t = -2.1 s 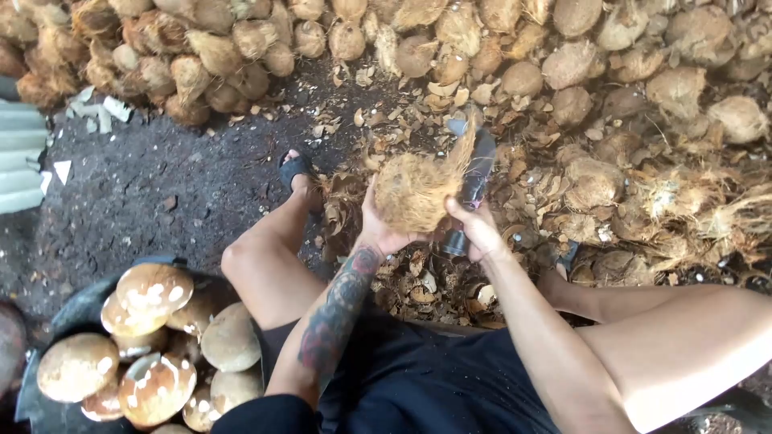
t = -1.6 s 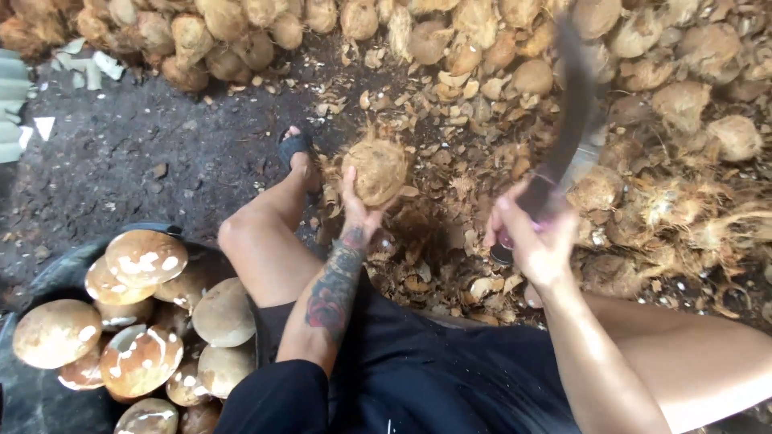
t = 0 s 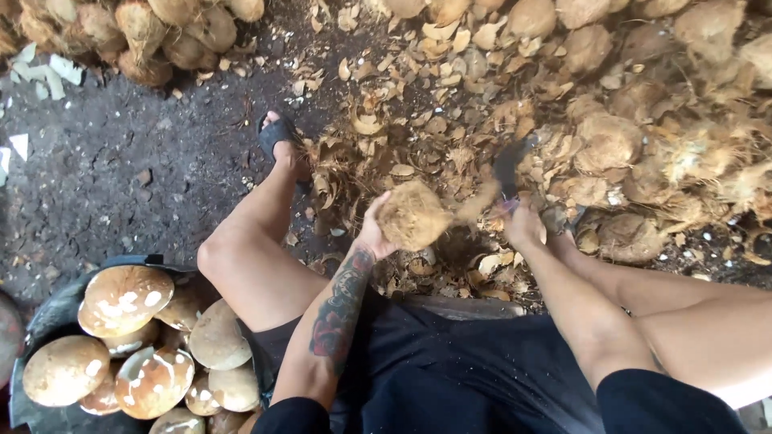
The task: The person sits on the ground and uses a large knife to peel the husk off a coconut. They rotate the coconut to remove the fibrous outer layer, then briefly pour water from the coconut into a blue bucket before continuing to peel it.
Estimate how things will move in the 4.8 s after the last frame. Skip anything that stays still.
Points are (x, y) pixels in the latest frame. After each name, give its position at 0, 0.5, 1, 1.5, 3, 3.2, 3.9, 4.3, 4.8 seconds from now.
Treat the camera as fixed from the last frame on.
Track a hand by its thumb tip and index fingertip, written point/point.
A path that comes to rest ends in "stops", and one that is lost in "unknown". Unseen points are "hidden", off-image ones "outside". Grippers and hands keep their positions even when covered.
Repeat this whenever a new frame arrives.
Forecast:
coconut being peeled: (413, 216) (425, 218) (423, 236) (428, 234) (424, 205) (426, 210) (437, 235) (446, 221) (461, 217)
large curved knife: (507, 176) (519, 200) stops
strip of coconut husk fibre: hidden hidden hidden hidden (494, 158) (489, 170) (596, 105) (562, 120) (531, 133)
left hand: (388, 188)/(413, 191) (408, 188)/(426, 195) (408, 204)/(426, 215) (428, 205)/(441, 195) (407, 160)/(441, 180) (428, 174)/(453, 185) (394, 221)/(435, 195) (420, 209)/(443, 167) (456, 192)/(456, 166)
right hand: (497, 213)/(515, 204) (431, 184)/(434, 174) (387, 238)/(403, 234) (478, 139)/(479, 176) (442, 161)/(442, 201) (508, 125)/(495, 158) (721, 42)/(702, 48) (454, 163)/(467, 146) (513, 150)/(528, 131)

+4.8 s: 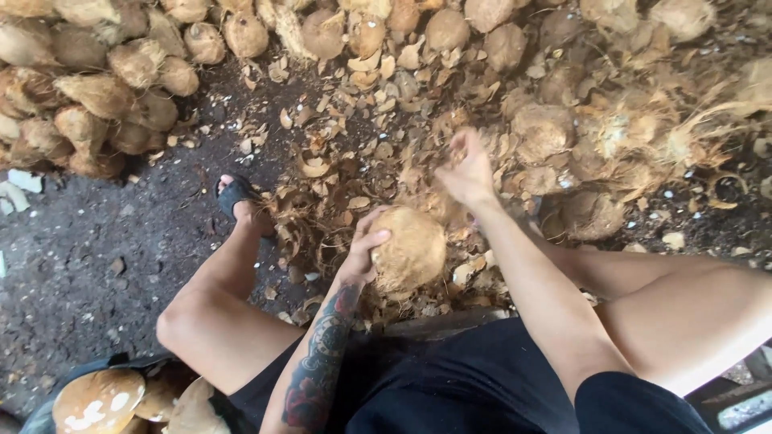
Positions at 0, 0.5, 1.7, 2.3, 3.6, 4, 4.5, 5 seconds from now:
coconut being peeled: (408, 247) (368, 222) (379, 268) (372, 250) (388, 271) (354, 259) (386, 252) (388, 261)
strip of coconut husk fibre: (456, 151) (695, 82) hidden hidden hidden hidden hidden hidden
strip of coconut husk fibre: hidden hidden hidden (368, 266) (440, 168) (552, 170) hidden hidden
left hand: (394, 226)/(393, 198) (331, 211)/(363, 201) (340, 231)/(377, 237) (335, 209)/(387, 212) (375, 290)/(358, 261) (318, 255)/(358, 237) (362, 227)/(373, 233) (379, 238)/(386, 237)
right hand: (444, 170)/(453, 149) (639, 67)/(686, 45) (339, 242)/(356, 261) (369, 213)/(372, 240) (514, 87)/(497, 137) (556, 73)/(552, 78) (387, 251)/(393, 251) (394, 252)/(394, 233)

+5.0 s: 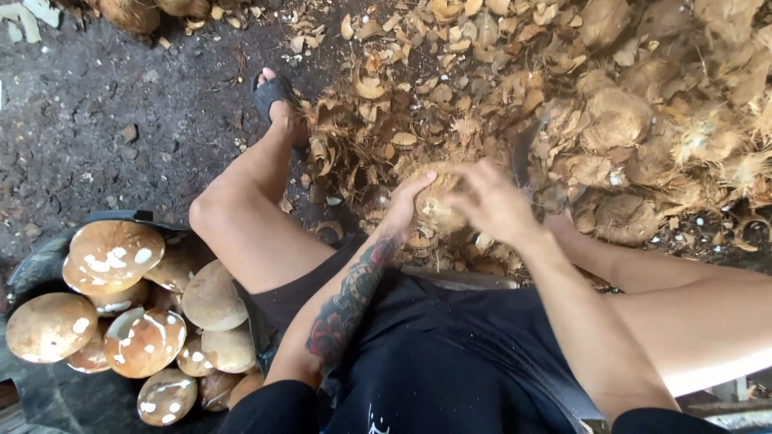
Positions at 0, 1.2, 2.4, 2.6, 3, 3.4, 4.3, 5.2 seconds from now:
coconut being peeled: (439, 200) (436, 215) (441, 206) (451, 192) (434, 206) (397, 198) (390, 169) (407, 180)
large curved knife: (521, 160) (521, 160) (521, 160) (521, 160) (521, 160) (521, 160) (528, 159) (467, 217)
small tuft of husk fibre: hidden (601, 140) (465, 173) (485, 147) outside hidden hidden hidden
left hand: (444, 173)/(439, 177) (406, 196)/(433, 171) (446, 193)/(443, 159) (458, 180)/(450, 140) (410, 187)/(434, 186) (364, 163)/(392, 171) (348, 150)/(375, 150) (386, 155)/(406, 154)
right hand: (452, 192)/(457, 173) (568, 150)/(580, 154) (464, 181)/(465, 185) (482, 157)/(483, 159) (745, 87)/(756, 87) (740, 101)/outside (507, 190)/(512, 191) (480, 241)/(456, 265)

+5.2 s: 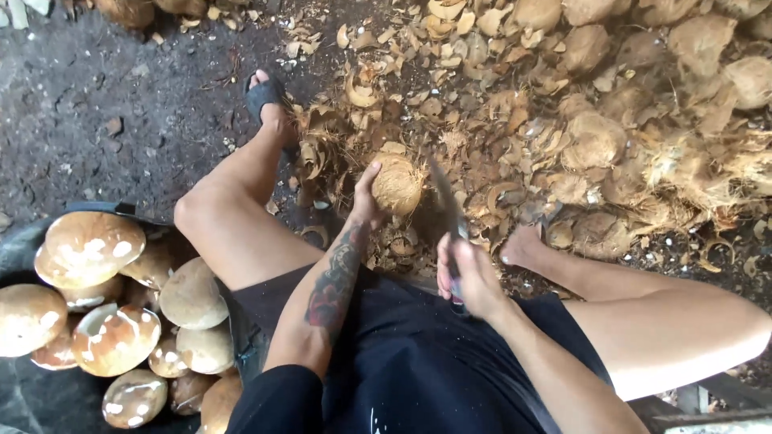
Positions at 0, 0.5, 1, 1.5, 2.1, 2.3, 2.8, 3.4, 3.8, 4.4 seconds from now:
large curved knife: (452, 219) (455, 219) (435, 218) (424, 225) (468, 286) (426, 221) (417, 208) (486, 202) (458, 254) (450, 227)
left hand: (377, 158)/(396, 158) (389, 164)/(400, 160) (388, 167)/(389, 164) (385, 153)/(393, 142) (373, 156)/(403, 164) (371, 157)/(399, 159) (362, 153)/(391, 151) (384, 152)/(412, 156) (357, 142)/(383, 144) (376, 153)/(395, 152)
right hand: (464, 243)/(440, 266) (464, 238)/(445, 270) (436, 233)/(439, 274) (426, 217)/(410, 258) (440, 347)/(436, 300) (417, 253)/(432, 262) (420, 224)/(408, 262) (488, 211)/(473, 246) (454, 232)/(454, 266) (441, 251)/(449, 247)

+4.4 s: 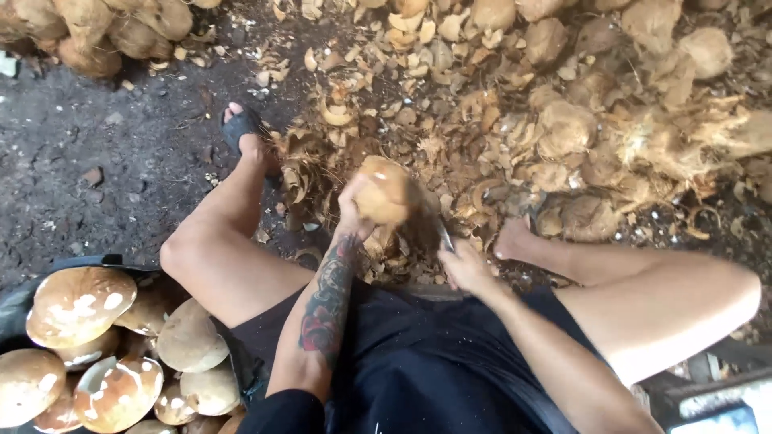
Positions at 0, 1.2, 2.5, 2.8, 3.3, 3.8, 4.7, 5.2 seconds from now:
coconut being peeled: (382, 190) (377, 198) (379, 187) (383, 204) (390, 207) (385, 194) (386, 204) (381, 196)
large curved knife: (442, 233) (585, 263) (450, 227) (567, 294) (508, 211) (452, 234) (538, 269) (460, 243)
left hand: (360, 170)/(379, 167) (351, 177)/(377, 173) (339, 174)/(364, 160) (359, 179)/(377, 177) (377, 182)/(383, 175) (362, 182)/(376, 169) (375, 183)/(376, 181) (357, 180)/(373, 178)
right hand: (436, 258)/(443, 253) (458, 268)/(468, 272) (445, 265)/(447, 271) (455, 277)/(464, 282) (459, 263)/(465, 279) (443, 259)/(447, 275) (460, 275)/(461, 271) (453, 312)/(453, 317)

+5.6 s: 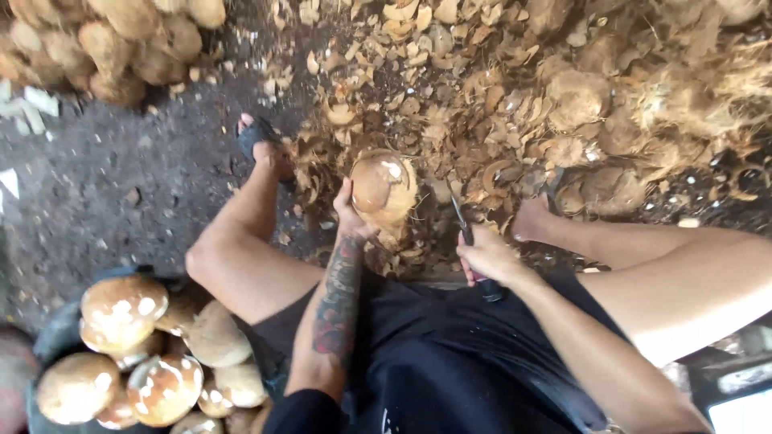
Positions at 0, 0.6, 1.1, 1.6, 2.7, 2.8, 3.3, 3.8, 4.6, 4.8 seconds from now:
coconut being peeled: (384, 188) (377, 185) (387, 194) (387, 195) (387, 194) (386, 194) (385, 194) (375, 185) (384, 201) (389, 203)
large curved knife: (463, 224) (449, 242) (440, 230) (467, 261) (545, 221) (460, 246) (538, 253) (489, 199) (434, 221) (461, 220)
right hand: (457, 249)/(458, 251) (450, 272)/(452, 276) (451, 264)/(450, 264) (441, 258)/(441, 259) (452, 249)/(463, 256) (441, 252)/(450, 260) (452, 258)/(461, 264) (460, 249)/(464, 255) (455, 260)/(459, 260) (464, 256)/(471, 267)

